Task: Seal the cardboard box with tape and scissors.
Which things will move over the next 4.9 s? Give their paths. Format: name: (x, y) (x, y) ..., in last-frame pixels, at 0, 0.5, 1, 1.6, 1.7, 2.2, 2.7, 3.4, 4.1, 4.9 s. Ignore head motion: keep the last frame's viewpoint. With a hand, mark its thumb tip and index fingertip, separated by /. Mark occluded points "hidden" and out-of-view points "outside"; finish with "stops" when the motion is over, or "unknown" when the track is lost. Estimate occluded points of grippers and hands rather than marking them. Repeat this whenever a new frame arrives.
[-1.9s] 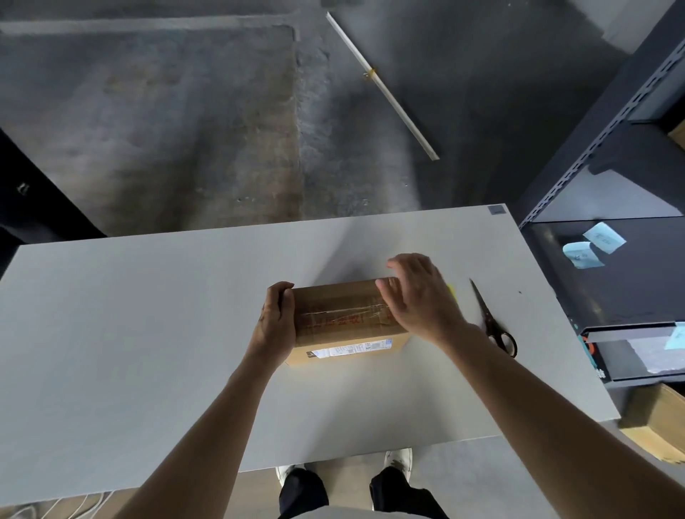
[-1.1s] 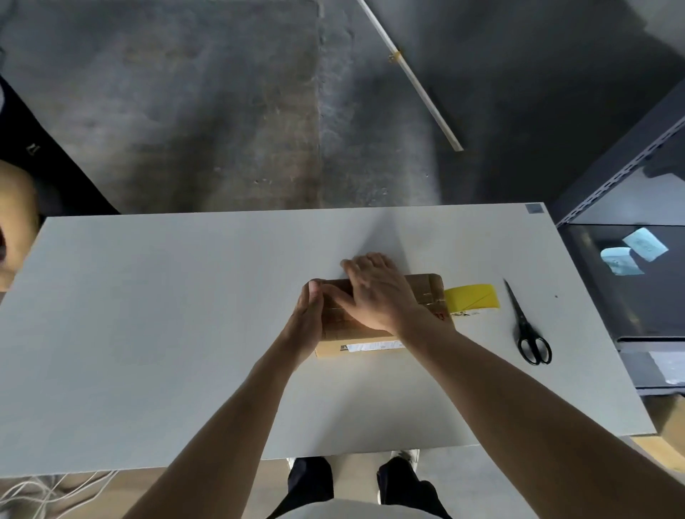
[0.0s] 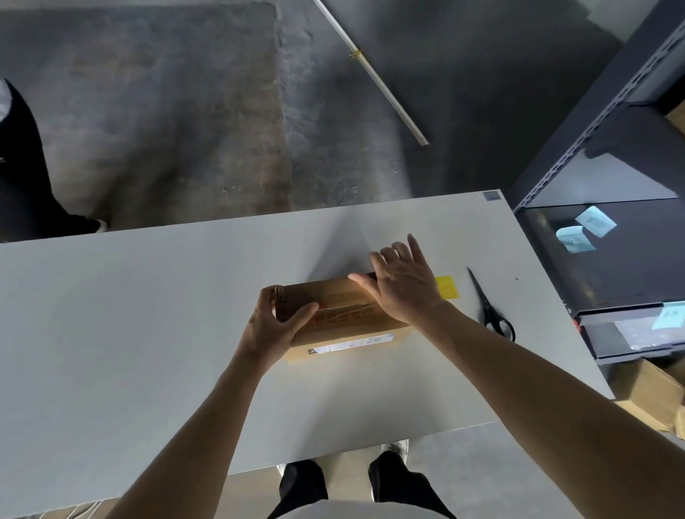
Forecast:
yellow tape roll: (445, 288) (417, 287) (418, 288) (427, 289) (433, 295) (433, 299) (437, 294) (434, 290) (437, 286) (441, 292)
black-handled scissors: (489, 310) (489, 310) (489, 310) (489, 310) (489, 310) (489, 310) (485, 296) (488, 309) (473, 348) (432, 333)
left hand: (313, 304)/(291, 294) (331, 295)/(304, 260) (424, 327)/(412, 260) (417, 327)/(408, 276) (417, 328)/(408, 277) (456, 279)/(442, 287) (454, 278)/(442, 286) (451, 278)/(440, 276) (453, 273)/(439, 271) (453, 281)/(442, 280)
right hand: (354, 275)/(381, 266) (401, 267)/(413, 265) (443, 268)/(431, 277) (423, 276)/(448, 281) (420, 284)/(455, 285) (423, 294)/(453, 284) (479, 310)/(487, 300) (495, 323)/(489, 319) (473, 358)/(450, 359) (421, 323)/(418, 342)

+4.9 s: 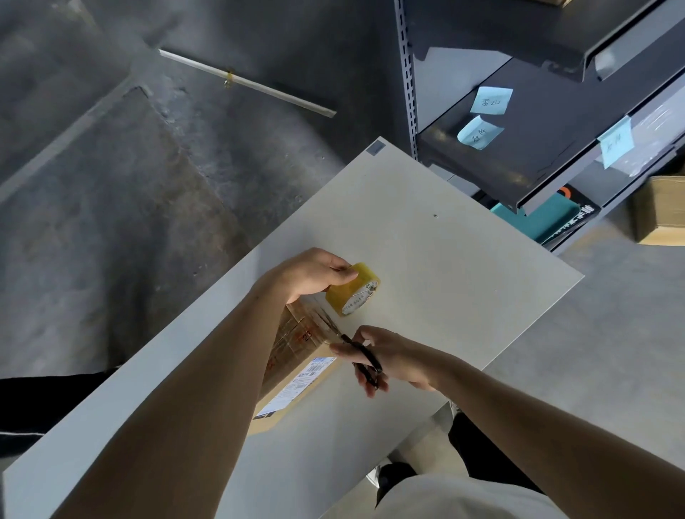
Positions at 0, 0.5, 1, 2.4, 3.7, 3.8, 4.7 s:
taped cardboard box with white shipping label: (280, 364) (280, 364) (280, 364) (280, 364) (266, 372) stops
yellow tape roll: (353, 289) (352, 289) (350, 291) (395, 249) stops
black-handled scissors: (351, 344) (352, 336) (352, 333) (400, 303) (408, 304) stops
left hand: (356, 273)/(354, 273) (358, 273)/(356, 271) (357, 275)/(355, 276) (385, 264)/(394, 252) (264, 333)/(269, 330) (263, 333)/(268, 328) (236, 376)/(233, 349)
right hand: (327, 347)/(349, 355) (327, 337)/(348, 346) (334, 341)/(357, 346) (425, 303)/(414, 291) (305, 327)/(304, 322) (304, 324)/(308, 329) (297, 312)/(313, 330)

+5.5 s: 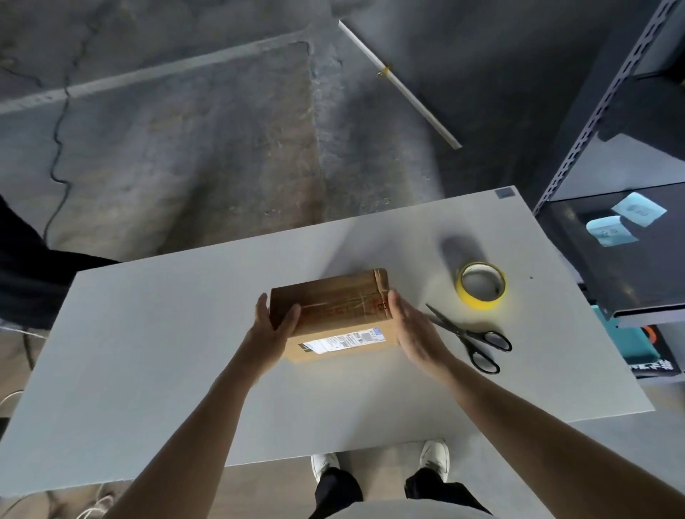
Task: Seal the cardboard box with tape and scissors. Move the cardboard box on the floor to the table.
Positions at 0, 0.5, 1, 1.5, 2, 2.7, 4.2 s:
taped cardboard box with white shipping label: (334, 315) (317, 312) (215, 297) (184, 267) (183, 265) (190, 302) hidden
left hand: (301, 305)/(273, 290) (279, 322)/(275, 309) (184, 280)/(178, 290) (165, 272)/(167, 265) (168, 266)/(166, 258) (341, 367)/(345, 384) outside
right hand: (387, 293)/(373, 295) (358, 314)/(365, 280) (275, 299)/(279, 284) (251, 280)/(238, 266) (249, 278)/(262, 267) (446, 396)/(432, 420) outside

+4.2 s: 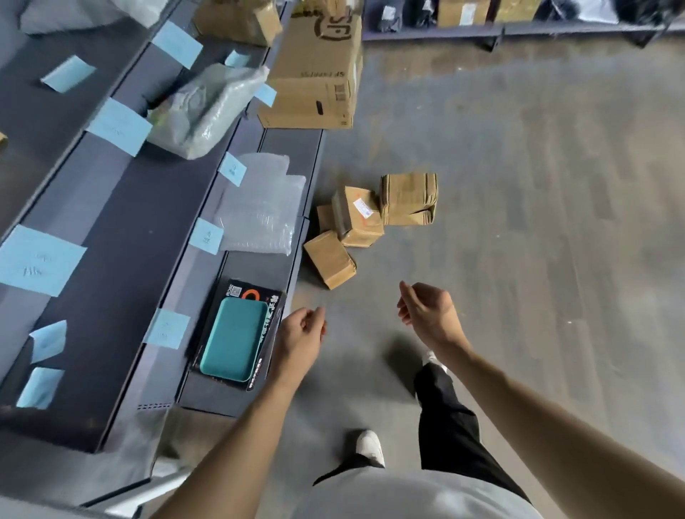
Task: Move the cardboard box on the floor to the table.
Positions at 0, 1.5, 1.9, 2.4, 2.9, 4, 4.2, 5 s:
crumpled cardboard box with loose flaps: (409, 199) (409, 199) (409, 199) (409, 200) (415, 195) (390, 150) (384, 135) (372, 126)
left hand: (321, 310)/(322, 330) (402, 147)/(397, 153) (397, 180)/(390, 181) (398, 212)/(377, 202) (405, 176)/(389, 178) (359, 129)/(355, 136) (348, 114)/(344, 122) (354, 100)/(334, 119)
right hand: (403, 283)/(402, 310) (432, 145)/(434, 147) (425, 181)/(432, 178) (420, 213)/(436, 189) (433, 182)/(443, 177) (426, 119)/(416, 111) (420, 98)/(411, 90) (418, 68)/(408, 67)

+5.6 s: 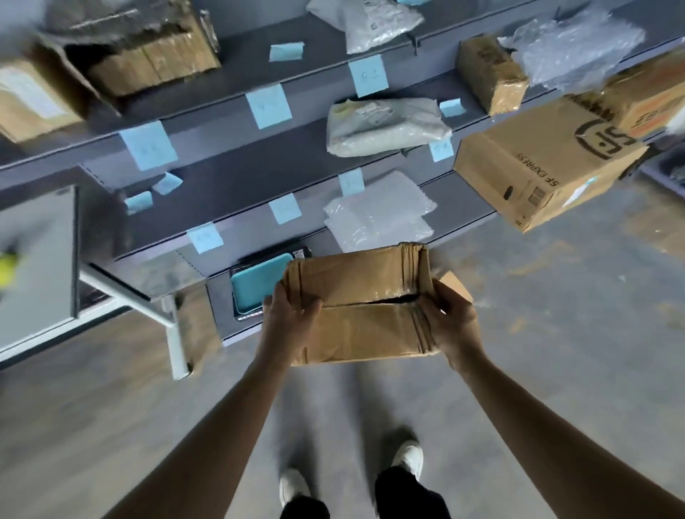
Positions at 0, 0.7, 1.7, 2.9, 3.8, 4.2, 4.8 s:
crumpled cardboard box with loose flaps: (361, 303) (95, 385) outside outside outside stops
left hand: (317, 298)/(292, 283) (6, 416)/outside outside outside outside outside outside
right hand: (423, 297)/(421, 279) (150, 357)/(154, 355) outside outside outside outside outside

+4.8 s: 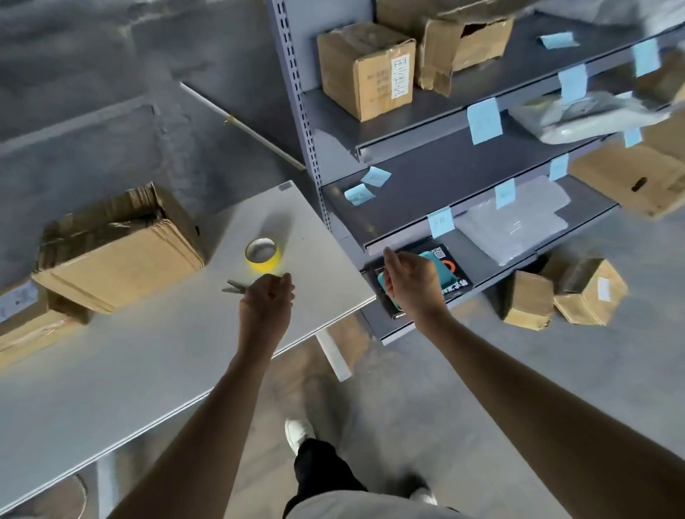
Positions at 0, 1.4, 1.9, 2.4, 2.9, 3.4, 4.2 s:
small plain cardboard box: (529, 300) (529, 300) (529, 300) (529, 300) (529, 300) (528, 295) (527, 285)
left hand: (284, 277)/(290, 292) (566, 255)/(564, 261) (611, 236)/(612, 238) (620, 240)/(609, 243) (566, 282)/(551, 277) (537, 294)/(512, 286) (552, 284)/(519, 280)
right hand: (387, 250)/(387, 281) (652, 273)/(639, 281) (684, 238)/(676, 247) (673, 237)/(666, 246) (590, 283)/(586, 286) (543, 299)/(549, 303) (547, 286)/(551, 287)

